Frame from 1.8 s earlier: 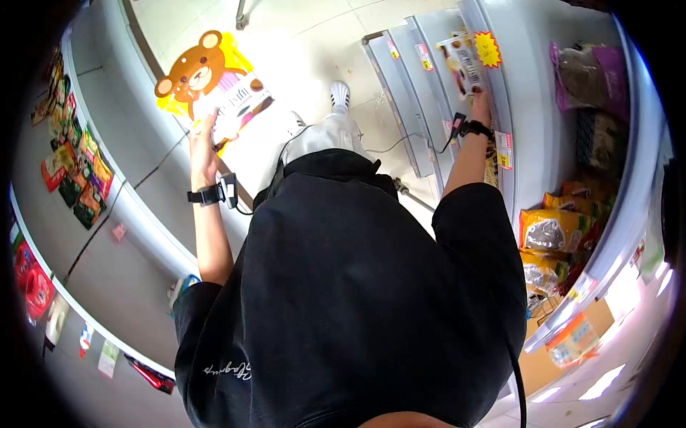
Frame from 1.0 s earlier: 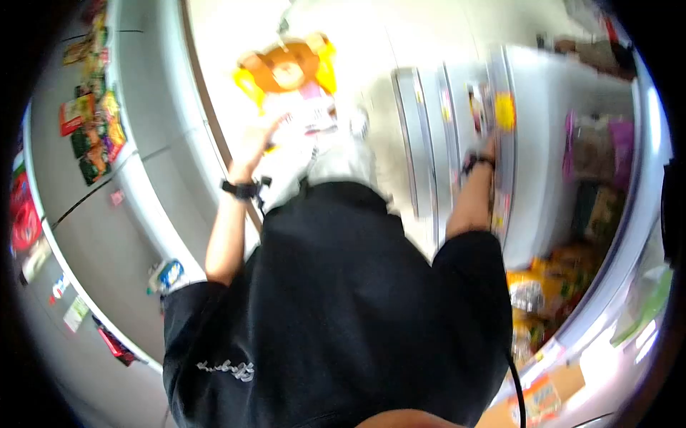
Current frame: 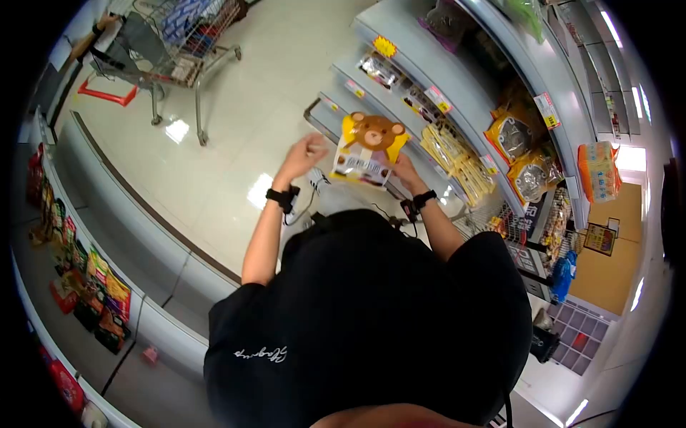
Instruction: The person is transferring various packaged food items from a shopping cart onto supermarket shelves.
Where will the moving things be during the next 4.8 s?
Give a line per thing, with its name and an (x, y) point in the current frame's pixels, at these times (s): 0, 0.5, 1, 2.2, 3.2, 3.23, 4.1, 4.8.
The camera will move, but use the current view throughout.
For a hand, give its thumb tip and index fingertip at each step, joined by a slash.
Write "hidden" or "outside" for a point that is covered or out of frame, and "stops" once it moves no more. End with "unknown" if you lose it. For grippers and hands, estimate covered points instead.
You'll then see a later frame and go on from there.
yellow bear-print noodle packet: (369, 149) (386, 79) (374, 80) (359, 56) stops
left hand: (324, 152)/(323, 139) (267, 172)/(270, 182) (262, 181)/(270, 194) (352, 177)/(345, 181) (493, 337)/(492, 333) (494, 337)/(493, 333) (528, 302)/(526, 304) (518, 234)/(516, 237)
right hand: (382, 160)/(380, 151) (403, 89)/(405, 85) (389, 82)/(394, 78) (417, 283)/(410, 290) (430, 368)/(425, 369) (431, 367)/(426, 368) (477, 363)/(474, 363) (506, 326)/(504, 327)

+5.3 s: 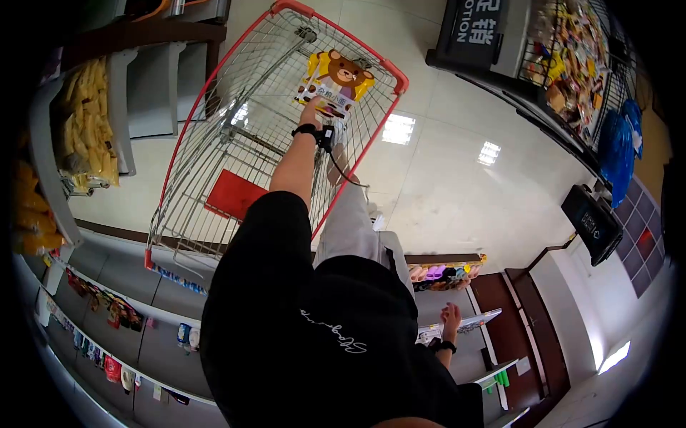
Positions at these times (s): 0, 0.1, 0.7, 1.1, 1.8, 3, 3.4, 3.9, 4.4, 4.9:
yellow bear-print noodle packet: (336, 85) (336, 85) (333, 86) (329, 187) (329, 356) (183, 323) (150, 300) (101, 242) (63, 168) (72, 143)
yellow bear-print noodle packet: hidden hidden hidden hidden (315, 361) (203, 348) (151, 320) (116, 301) (104, 281) (92, 276)
left hand: (323, 115)/(320, 99) (327, 99)/(320, 101) (321, 93)/(317, 100) (320, 208)/(326, 205) (328, 363)/(321, 356) (211, 355)/(208, 349) (157, 327)/(155, 321) (120, 310)/(119, 304) (105, 292)/(107, 286) (93, 286)/(95, 279)
right hand: (451, 303)/(448, 303) (456, 303)/(452, 303) (478, 269)/(473, 268) (499, 235)/(496, 233) (345, 357)/(342, 348) (190, 332)/(188, 325) (155, 315)/(154, 308) (102, 257)/(100, 248) (57, 179)/(61, 165) (65, 152)/(70, 140)

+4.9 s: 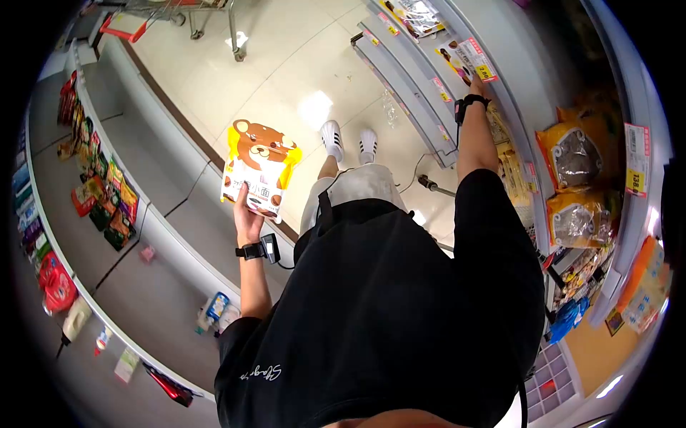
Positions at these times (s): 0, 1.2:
yellow bear-print noodle packet: (258, 168) (451, 70)
left hand: (244, 185)/(250, 175) (278, 92)/(283, 91)
right hand: (472, 67)/(479, 72) (467, 83)/(468, 87)

